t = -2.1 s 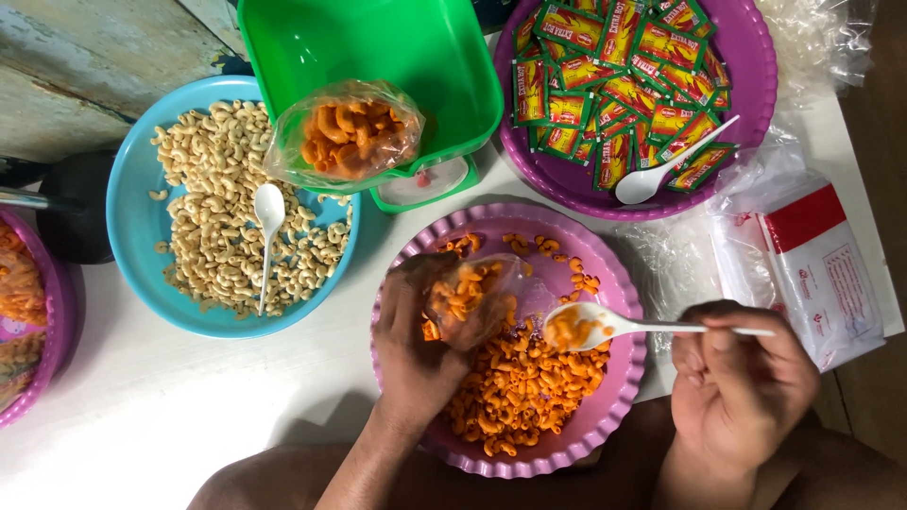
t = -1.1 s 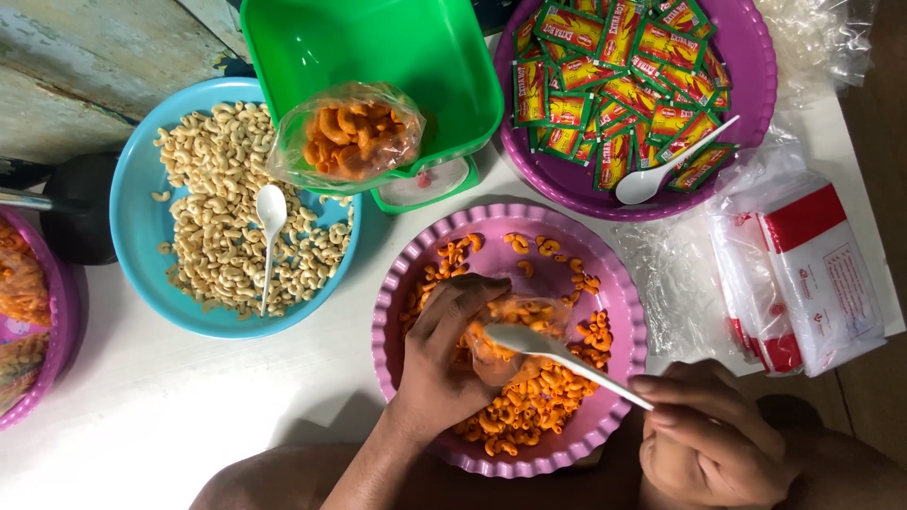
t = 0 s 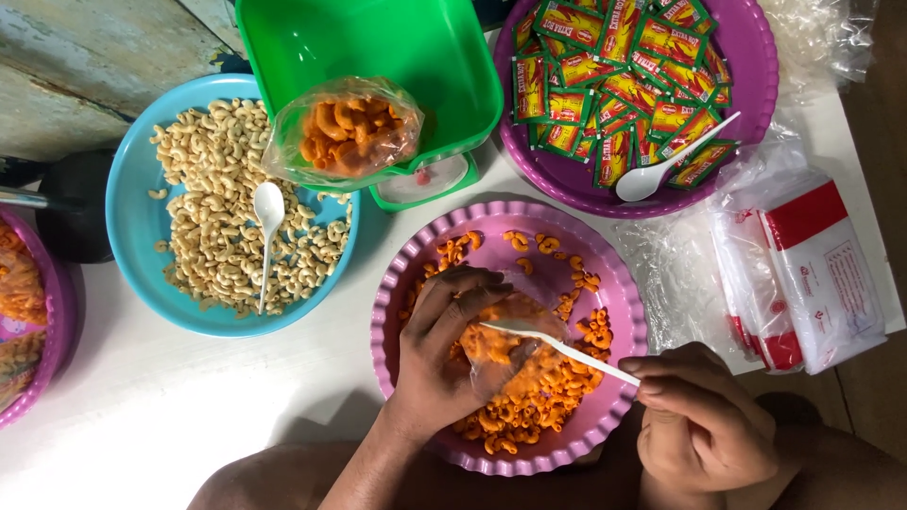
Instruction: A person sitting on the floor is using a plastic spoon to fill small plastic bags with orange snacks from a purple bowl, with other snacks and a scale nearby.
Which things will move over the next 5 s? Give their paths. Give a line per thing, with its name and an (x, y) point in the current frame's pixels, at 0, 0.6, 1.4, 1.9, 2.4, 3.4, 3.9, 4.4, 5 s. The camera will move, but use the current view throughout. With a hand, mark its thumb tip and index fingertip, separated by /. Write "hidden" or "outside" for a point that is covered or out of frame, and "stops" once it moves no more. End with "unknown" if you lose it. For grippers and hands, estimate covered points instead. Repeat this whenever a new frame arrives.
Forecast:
white plastic spoon: (561, 347) (561, 312) (596, 311) (631, 333) (677, 324) (605, 320) (647, 328) (635, 342) (612, 312)
clear plastic bag of orange snacks: (503, 340) (442, 293) (460, 293) (520, 326) (501, 307) (481, 291) (505, 309) (502, 315) (468, 367)
left hand: (514, 355)/(505, 297) (490, 315)/(441, 260) (477, 306)/(439, 260) (523, 346)/(504, 287) (522, 329)/(490, 277) (481, 319)/(461, 262) (515, 329)/(491, 275) (533, 339)/(497, 285) (490, 395)/(439, 354)
right hand: (644, 384)/(649, 387) (590, 314)/(584, 307) (650, 299)/(641, 290) (721, 366)/(725, 368) (778, 363)/(776, 396) (653, 316)/(652, 307) (723, 353)/(727, 345) (710, 379)/(705, 405) (659, 318)/(680, 302)

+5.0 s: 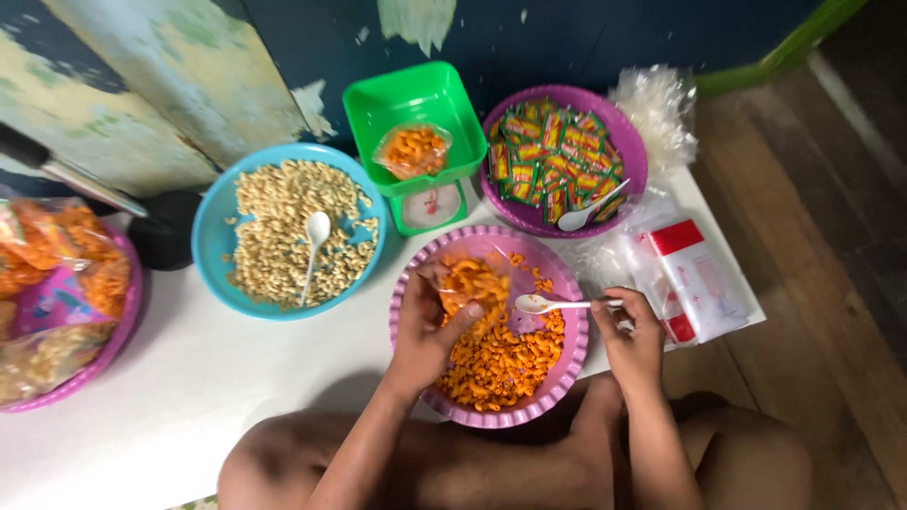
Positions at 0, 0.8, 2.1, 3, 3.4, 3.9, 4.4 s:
clear plastic bag of orange snacks: (472, 290) (535, 382) (598, 297) (488, 153) (390, 152) stops
clear plastic bag of orange snacks: (414, 150) (414, 150) (413, 151) (263, 183) (172, 342) (195, 374) (212, 368)
left hand: (486, 306)/(454, 283) (519, 373)/(506, 334) (392, 159)/(398, 156) (217, 167)/(202, 158) (147, 344)/(137, 337) (162, 387)/(159, 383) (182, 379)/(175, 374)
right hand: (595, 304)/(608, 293) (585, 369)/(573, 358) (646, 278)/(638, 271) (546, 132)/(539, 123) (428, 133)/(423, 128) (436, 152)/(428, 125) (477, 194)/(469, 174)

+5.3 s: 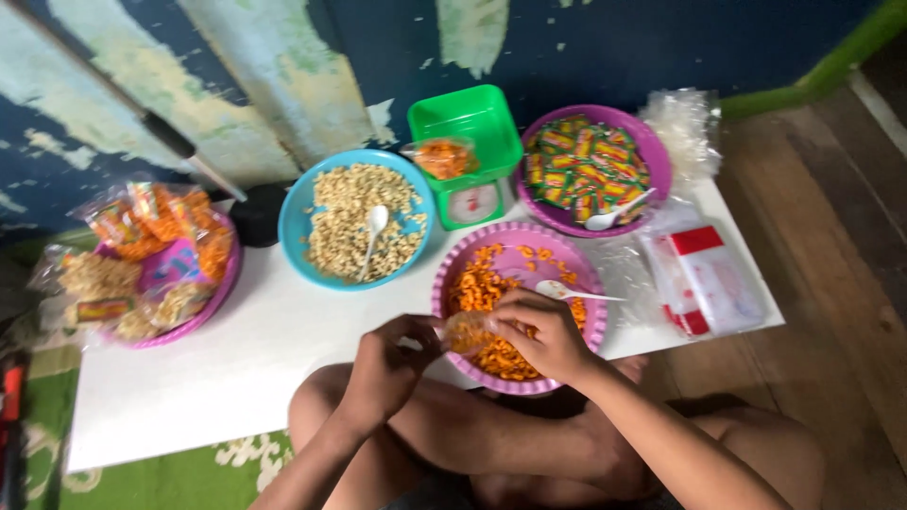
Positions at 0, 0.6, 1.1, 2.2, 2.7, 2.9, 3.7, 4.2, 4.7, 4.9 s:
clear plastic bag of orange snacks: (466, 333) (544, 328) (517, 300) (560, 342) (597, 373) (612, 375) (552, 362) (513, 337) (406, 317) (340, 313)
green and yellow sauce sachet: hidden hidden hidden (581, 326) (573, 331) (570, 333) (561, 339) (504, 325) hidden hidden
left hand: (445, 344)/(440, 344) (523, 325)/(521, 333) (498, 304)/(493, 298) (531, 318)/(533, 317) (595, 328)/(598, 339) (614, 330)/(616, 334) (546, 333)/(546, 331) (488, 321)/(490, 326) (409, 351)/(374, 292) (337, 333)/(318, 291)
right hand: (492, 321)/(494, 322) (568, 316)/(560, 300) (553, 180)/(563, 180) (631, 347)/(614, 333) (633, 379)/(648, 348) (659, 390)/(657, 355) (575, 362)/(580, 324) (489, 360)/(494, 302) (422, 341)/(417, 288) (362, 342)/(359, 286)

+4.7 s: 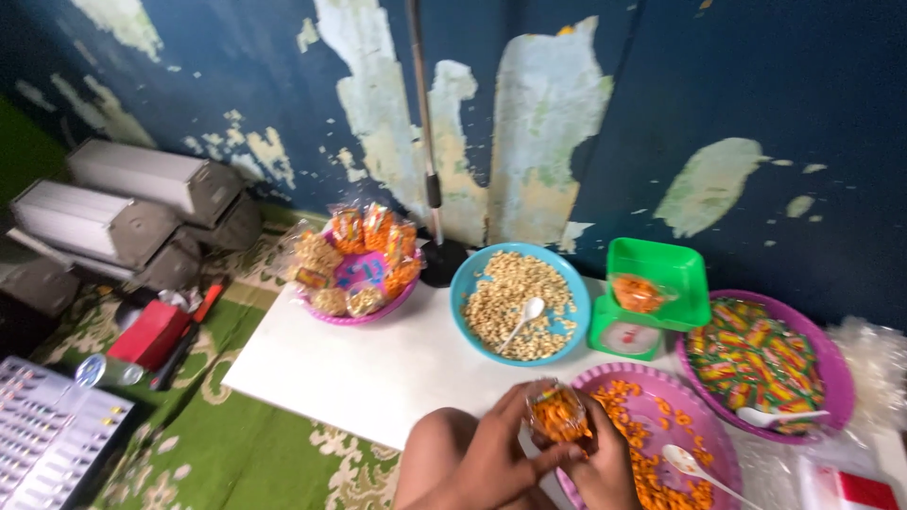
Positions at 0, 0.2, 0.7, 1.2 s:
clear plastic bag of orange snacks: (558, 415) (507, 382) (352, 264) (355, 247)
left hand: (576, 452)/(554, 383) (516, 402)/(511, 359) (368, 269)/(357, 246) (365, 250)/(355, 243)
right hand: (549, 442)/(563, 392) (502, 414)/(519, 366) (445, 375)/(452, 339) (486, 377)/(497, 351)

